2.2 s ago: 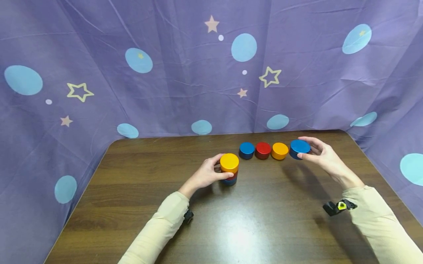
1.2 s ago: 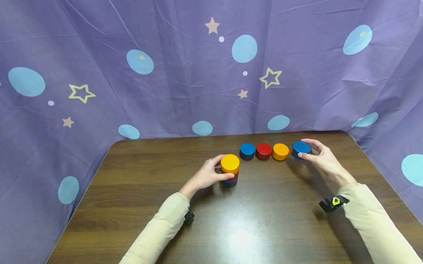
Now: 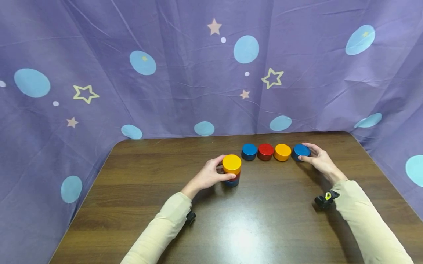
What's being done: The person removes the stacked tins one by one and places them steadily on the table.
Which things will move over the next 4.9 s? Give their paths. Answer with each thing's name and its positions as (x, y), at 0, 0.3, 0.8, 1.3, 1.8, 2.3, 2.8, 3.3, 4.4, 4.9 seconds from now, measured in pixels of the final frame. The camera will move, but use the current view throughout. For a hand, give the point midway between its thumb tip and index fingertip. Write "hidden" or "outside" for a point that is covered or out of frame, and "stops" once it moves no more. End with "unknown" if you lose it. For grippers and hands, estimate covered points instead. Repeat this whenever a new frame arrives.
right hand: (296, 149) (295, 149) (299, 146) (304, 142) (289, 146) (272, 156) (255, 163) (243, 163) (227, 163) (229, 163)

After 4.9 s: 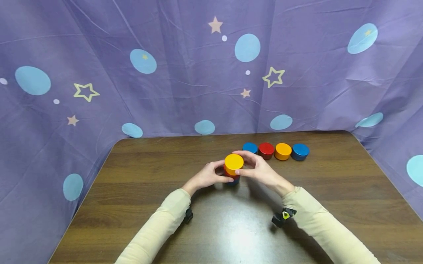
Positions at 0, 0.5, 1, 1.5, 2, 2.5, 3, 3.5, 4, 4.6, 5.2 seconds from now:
yellow round tin: (234, 164) (243, 164) (252, 165) (266, 162) (281, 163) (295, 162) (307, 161) (315, 158) (321, 154) stops
right hand: (230, 162) (238, 162) (248, 163) (261, 160) (276, 160) (291, 160) (302, 159) (310, 156) (317, 153) (317, 151) (314, 151)

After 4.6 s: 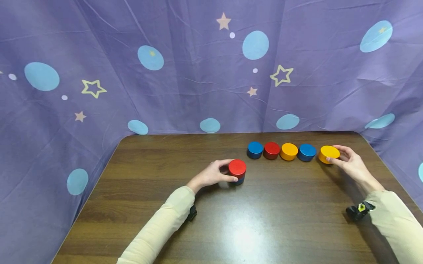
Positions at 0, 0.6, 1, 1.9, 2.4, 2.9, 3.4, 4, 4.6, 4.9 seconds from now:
right hand: (324, 152) (321, 152) (322, 151) (313, 156) (299, 162) (288, 166) (279, 168) (257, 170) (238, 167) (235, 167)

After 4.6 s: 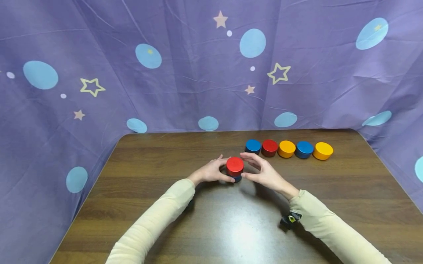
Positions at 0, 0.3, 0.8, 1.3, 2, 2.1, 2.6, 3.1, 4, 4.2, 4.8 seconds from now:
red round tin: (235, 166) (235, 166) (235, 167) (241, 167) (256, 166) (259, 166) (279, 161) (298, 156) (338, 150) (344, 148) (350, 149)
right hand: (236, 164) (233, 164) (231, 166) (236, 166) (251, 165) (254, 165) (274, 160) (292, 155) (332, 149) (339, 147) (343, 147)

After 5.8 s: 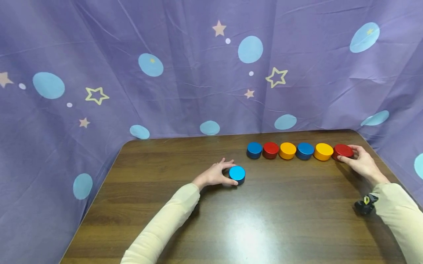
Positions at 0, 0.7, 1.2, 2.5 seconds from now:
blue round tin: (237, 175) (237, 175) (238, 175) (233, 160)
right hand: (339, 151) (345, 148) (342, 149) (304, 166)

